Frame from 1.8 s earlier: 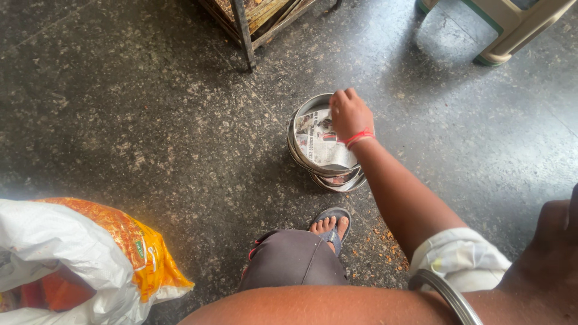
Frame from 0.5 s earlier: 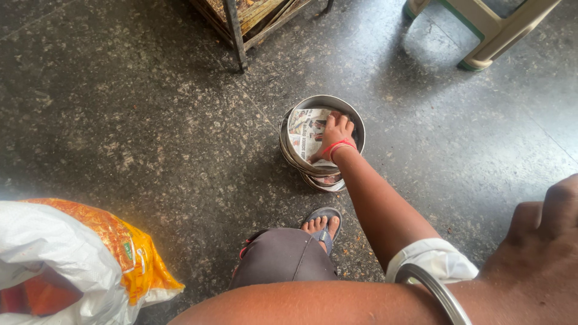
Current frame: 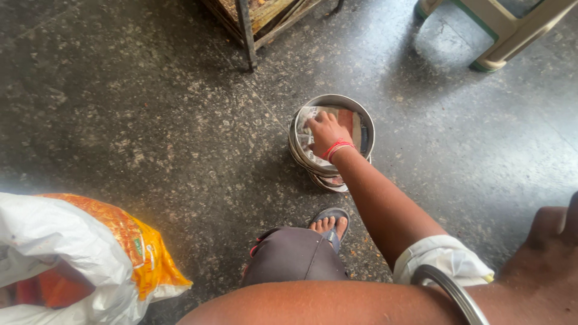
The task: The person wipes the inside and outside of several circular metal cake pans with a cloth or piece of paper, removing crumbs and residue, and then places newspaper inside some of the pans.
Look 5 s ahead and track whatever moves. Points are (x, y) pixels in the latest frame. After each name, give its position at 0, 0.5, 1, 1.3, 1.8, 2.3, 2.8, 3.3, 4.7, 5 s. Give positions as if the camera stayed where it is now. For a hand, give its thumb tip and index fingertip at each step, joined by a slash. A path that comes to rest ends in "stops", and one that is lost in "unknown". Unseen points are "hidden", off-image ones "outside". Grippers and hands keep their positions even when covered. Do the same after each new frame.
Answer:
right hand: (309, 151)/(312, 122) (335, 168)/(307, 126) (378, 165)/(383, 151) (432, 269)/(439, 268) (388, 293)/(393, 290) (408, 305)/(410, 303) (413, 316)/(414, 314) (403, 300)/(411, 301) outside outside

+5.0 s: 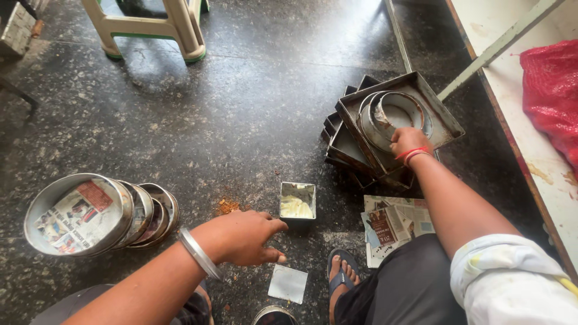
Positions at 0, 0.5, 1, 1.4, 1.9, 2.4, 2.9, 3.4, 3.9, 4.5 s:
large round metal cake pan: (397, 117) (395, 131) (296, 170) (263, 161) (276, 208) (251, 186) (247, 187) (252, 186) (269, 188) (278, 170)
small round metal cake pan: (399, 113) (399, 126) (287, 161) (253, 158) (281, 204) (300, 216) (301, 269) (246, 293) (249, 289) (241, 296)
greasy used newspaper liner: hidden hidden hidden hidden hidden (252, 201) (243, 197) (247, 196) (263, 189) (272, 172)
left hand: (281, 261)/(281, 227) (281, 263)/(278, 233) (243, 154)/(263, 176) (230, 163)/(209, 145) (270, 184)/(249, 170) (254, 170)/(226, 152) (249, 169)/(220, 150) (255, 166)/(230, 152) (241, 148)/(235, 158) (226, 140)/(232, 148)
right hand: (393, 147)/(395, 141) (410, 145)/(413, 140) (350, 169)/(344, 162) (331, 173)/(325, 151) (305, 183)/(306, 174) (323, 192)/(321, 184) (319, 244)/(320, 239) (267, 278)/(271, 274) (270, 275)/(272, 273) (286, 295)/(291, 261)

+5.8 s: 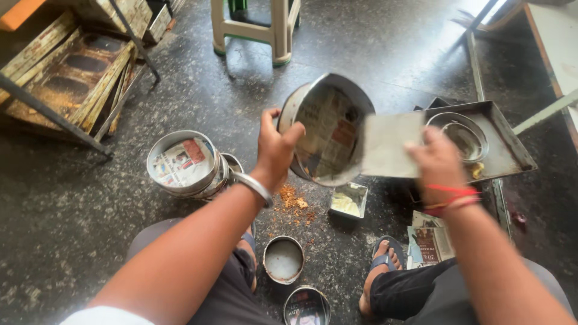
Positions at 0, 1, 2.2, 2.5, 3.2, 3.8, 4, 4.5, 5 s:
large round metal cake pan: (327, 129) (368, 147) (365, 156) (330, 145) (347, 143) (372, 134) (369, 127) (367, 120) (311, 101)
flat metal scraper: (394, 144) (393, 122) (377, 142) (366, 160) (365, 156) (364, 170) (382, 155) (370, 166) (378, 149)
greasy used newspaper liner: (327, 131) (362, 173) (341, 192) (320, 217) stops
left hand: (302, 127)/(289, 110) (345, 156)/(340, 106) (355, 129)/(356, 104) (324, 131)/(324, 95) (335, 148)/(341, 107) (346, 148)/(357, 102) (342, 145)/(352, 97) (336, 137)/(342, 91) (289, 100)/(275, 77)
right hand: (408, 145)/(410, 135) (365, 130)/(384, 112) (349, 178)/(348, 163) (354, 196)/(347, 183) (365, 171)/(369, 165) (336, 174)/(336, 164) (344, 169)/(347, 155) (335, 169)/(332, 150) (362, 156)/(362, 139)

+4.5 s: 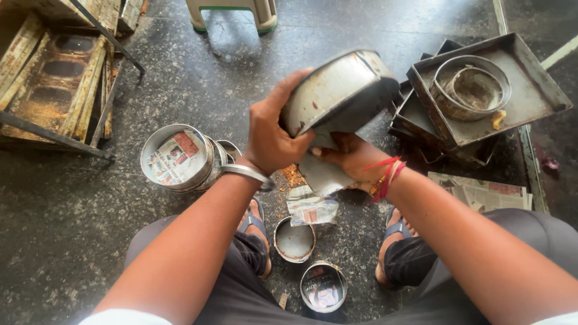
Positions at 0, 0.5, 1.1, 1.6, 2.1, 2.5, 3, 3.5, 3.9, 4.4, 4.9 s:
large round metal cake pan: (340, 97) (282, 80) (290, 94) (284, 97) (269, 70) (308, 74) (319, 117) (302, 115) (332, 135) (336, 130) (336, 124)
flat metal scraper: (323, 170) (346, 143) (381, 94) (342, 103) (353, 142) (338, 144) (383, 102) (365, 171) (348, 148) (341, 178) (347, 156)
left hand: (309, 121)/(305, 68) (255, 84)/(237, 58) (248, 85)/(242, 90) (249, 88)/(236, 93) (237, 85)/(228, 75) (277, 103)/(257, 67) (281, 103)/(284, 103) (288, 103)/(273, 89) (327, 133)/(309, 119) (328, 137)/(312, 116) (323, 134)/(307, 113)
right hand: (322, 151)/(318, 129) (347, 134)/(347, 115) (391, 95)/(400, 77) (349, 139)/(346, 100) (361, 138)/(361, 110) (357, 129)/(347, 139) (370, 123)/(375, 122) (367, 177)/(359, 148) (354, 153)/(356, 140) (335, 161)/(341, 156) (343, 152)/(348, 144)

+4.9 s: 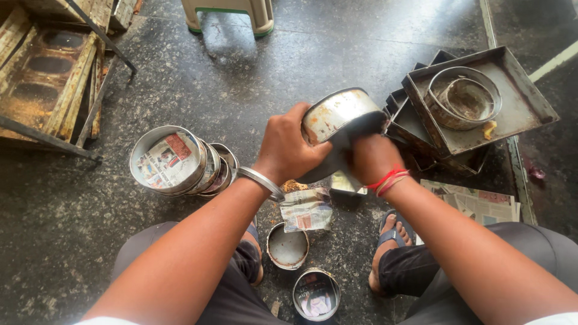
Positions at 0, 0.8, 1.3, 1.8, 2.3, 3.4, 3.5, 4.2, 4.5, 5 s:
large round metal cake pan: (341, 130) (343, 117) (348, 111) (314, 87) (320, 124) (329, 128) (331, 122) (319, 110) (344, 108) (323, 145)
flat metal scraper: (348, 162) (325, 178) (322, 176) (347, 153) (408, 89) (405, 92) (398, 102) (366, 149) (371, 143) (369, 160)
left hand: (328, 140)/(313, 118) (323, 135)/(311, 108) (323, 131)/(313, 105) (285, 90)/(274, 83) (280, 103)/(289, 86) (275, 99)/(296, 85) (272, 99)/(294, 75) (296, 102)/(279, 69) (346, 131)/(310, 84) (309, 129)/(291, 112)
right hand: (344, 159)/(349, 151) (325, 165)/(323, 152) (321, 163)/(318, 157) (349, 141)/(340, 131) (422, 94)/(432, 81) (400, 104)/(396, 84) (412, 98)/(407, 82) (370, 125)/(376, 132) (375, 118)/(380, 120) (367, 134)/(377, 139)

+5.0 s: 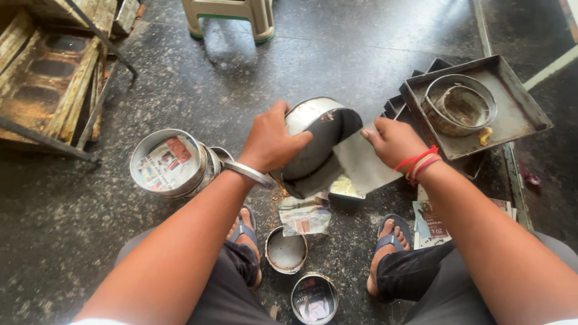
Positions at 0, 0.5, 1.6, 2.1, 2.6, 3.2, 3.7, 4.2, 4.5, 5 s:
large round metal cake pan: (320, 146) (323, 135) (330, 118) (329, 114) (336, 123) (353, 137) (367, 152) (377, 128) (375, 111) (381, 116)
flat metal scraper: (366, 161) (340, 148) (336, 160) (337, 154) (320, 176) (323, 185) (327, 189) (334, 171) (336, 170) (362, 152)
left hand: (306, 132)/(288, 115) (311, 134)/(291, 114) (307, 130)/(291, 108) (305, 128)/(289, 105) (306, 144)/(294, 118) (323, 148)/(312, 115) (290, 122)/(315, 112) (293, 140)/(324, 134) (292, 161)/(323, 158) (332, 153)/(326, 115)
right hand: (363, 135)/(373, 140) (350, 155)/(354, 144) (339, 152)/(340, 130) (340, 148)/(346, 122) (323, 167)/(324, 153) (319, 182)/(316, 176) (328, 182)/(319, 178) (333, 169)/(325, 168) (337, 163)/(328, 161) (365, 142)/(350, 152)

